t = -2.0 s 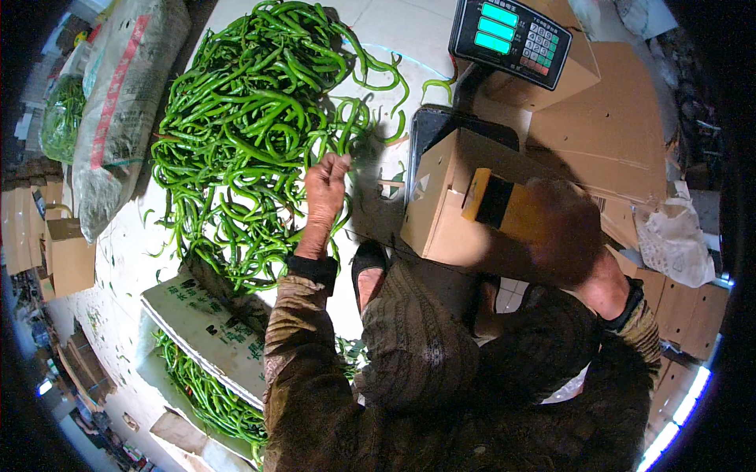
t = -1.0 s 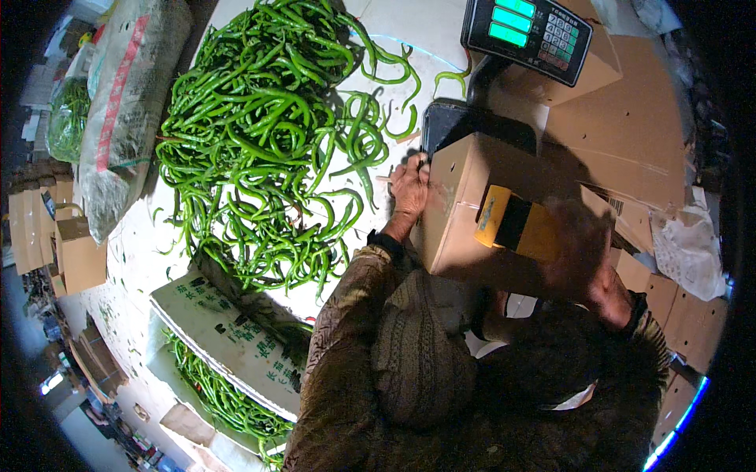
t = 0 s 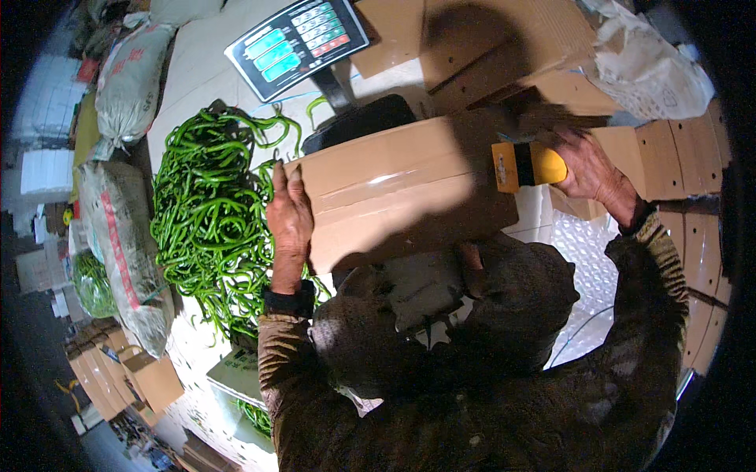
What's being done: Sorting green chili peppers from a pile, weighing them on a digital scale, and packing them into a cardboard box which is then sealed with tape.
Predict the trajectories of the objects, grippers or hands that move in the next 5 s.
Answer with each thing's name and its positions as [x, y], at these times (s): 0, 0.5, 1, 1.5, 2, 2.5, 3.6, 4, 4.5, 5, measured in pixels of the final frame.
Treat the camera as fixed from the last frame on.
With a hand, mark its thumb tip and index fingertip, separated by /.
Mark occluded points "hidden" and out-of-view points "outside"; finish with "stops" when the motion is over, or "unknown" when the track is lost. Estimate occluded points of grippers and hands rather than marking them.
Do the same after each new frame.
yellow tape dispenser: [527, 165] [527, 162] [465, 191] [480, 191] [461, 189] [471, 194] [496, 217] [535, 233] stops
brown cardboard box: [402, 191] [431, 180] [373, 195] [365, 198] [366, 195] [369, 197] [433, 181] [431, 183] [637, 174] [660, 167]
left hand: [295, 174]/[279, 165] [287, 177]/[273, 168] [250, 187]/[246, 183] [235, 193]/[243, 191] [236, 191]/[245, 189] [238, 190]/[247, 192] [290, 168]/[286, 166] [287, 170]/[281, 162] [523, 121]/[519, 111] [605, 171]/[588, 148]
right hand: [548, 173]/[541, 144] [553, 175]/[546, 138] [480, 209]/[478, 172] [493, 207]/[490, 177] [480, 206]/[473, 176] [482, 206]/[480, 178] [494, 218]/[499, 216] [442, 199]/[440, 194] [674, 222]/[656, 206] [664, 198]/[671, 211]

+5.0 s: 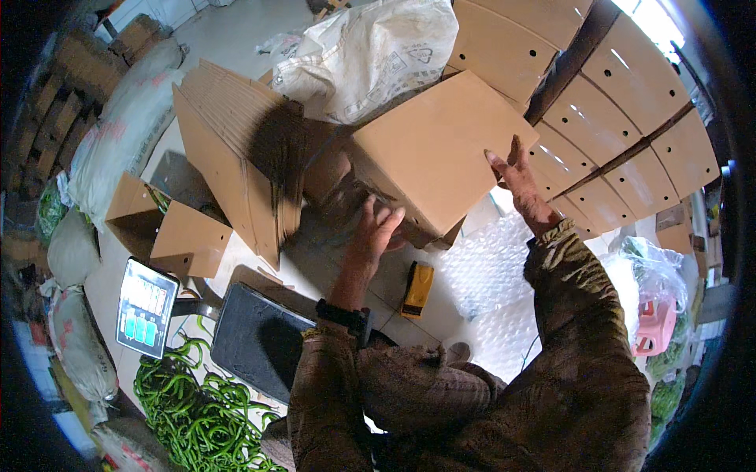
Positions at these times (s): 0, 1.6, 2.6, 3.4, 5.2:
brown cardboard box: [437, 153] [438, 166] [446, 161] [427, 156] [566, 266]
bubble wrap sheet: [502, 283] [502, 283] [594, 327] [587, 369] [605, 360]
left hand: [400, 211]/[381, 196] [376, 151]/[343, 130] [381, 170]/[357, 151] [346, 168]/[322, 150] [414, 249]/[404, 228]
right hand: [487, 153]/[514, 140] [473, 221]/[457, 229] [556, 309]/[571, 284] [593, 310]/[601, 295] [528, 299]/[541, 274]

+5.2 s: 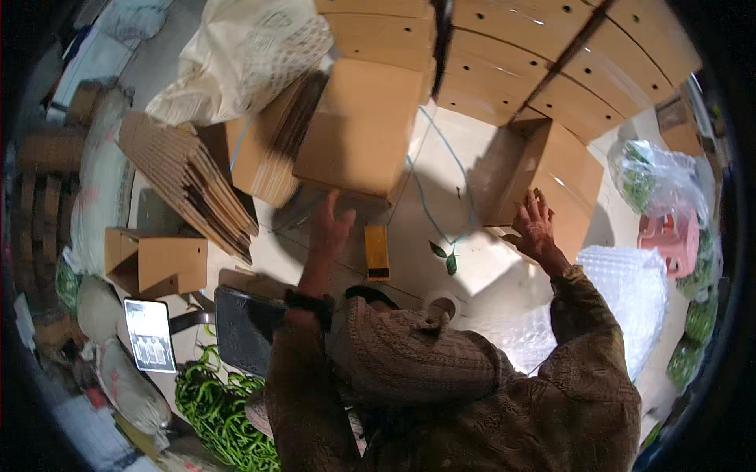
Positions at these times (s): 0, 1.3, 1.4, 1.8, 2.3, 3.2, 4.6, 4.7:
yellow tape dispenser: [377, 251] hidden hidden hidden hidden hidden [301, 282] [285, 303]
brown cardboard box: [546, 186] [491, 243] stops
brown cardboard box: [360, 127] [355, 196] [348, 204] [238, 307] [235, 344] [235, 360] [228, 355] [228, 355]
left hand: [350, 210]/[336, 191] [345, 235]/[326, 223] [341, 248]/[318, 235] [275, 345]/[270, 330] [265, 380]/[260, 365] [250, 372]/[228, 360] [236, 360]/[244, 333] [233, 347]/[251, 326]
right hand: [506, 234]/[516, 202] [425, 163]/[422, 168] [413, 172]/[410, 168] [298, 311]/[265, 264] [278, 398]/[249, 389] [284, 327]/[261, 290] [331, 297]/[312, 259] [318, 319]/[294, 278]

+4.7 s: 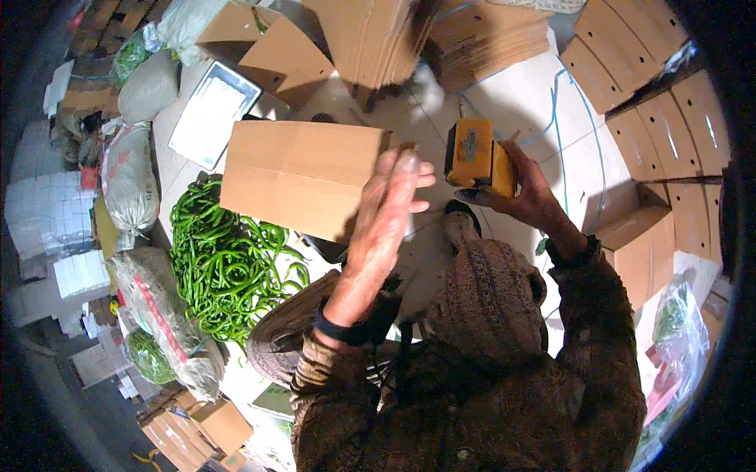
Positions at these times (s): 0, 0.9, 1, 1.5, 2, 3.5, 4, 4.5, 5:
yellow tape dispenser: [478, 159] [436, 178] [437, 180] [418, 189] [408, 190] [459, 206] [422, 197] [440, 180] [472, 167]
brown cardboard box: [305, 177] [305, 177] [305, 177] [305, 177] [308, 178] [311, 175] [319, 169] [314, 182] [343, 157]
left hand: [407, 156]/[415, 154] [319, 160]/[356, 164] [325, 155]/[369, 163] [306, 170]/[309, 178] [306, 166]/[297, 167] [346, 146]/[326, 117] [358, 141]/[338, 113] [243, 166]/[218, 157] [247, 174]/[245, 172]
right hand: [480, 200]/[486, 147] [448, 210]/[447, 156] [448, 210]/[446, 155] [444, 210]/[437, 168] [438, 209]/[432, 171] [472, 223]/[475, 195] [431, 208]/[425, 192] [433, 191]/[444, 164] [424, 138]/[407, 145]

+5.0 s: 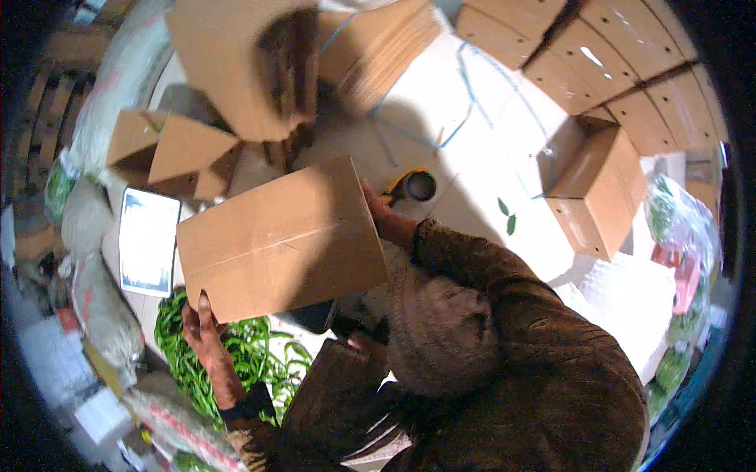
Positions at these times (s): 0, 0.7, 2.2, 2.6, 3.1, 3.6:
brown cardboard box: [281, 242] [660, 203] [673, 208] [671, 205] [682, 206] [667, 210]
left hand: [201, 299]/[199, 293] [692, 153]/[684, 107] [634, 220]/[619, 181] [617, 186]/[598, 189] [644, 228]/[618, 205] [659, 256]/[663, 224]
right hand: [352, 182]/[339, 193] [572, 237]/[549, 226] [596, 267]/[597, 258] [597, 264]/[599, 250] [614, 264]/[616, 254] [578, 264]/[580, 258]

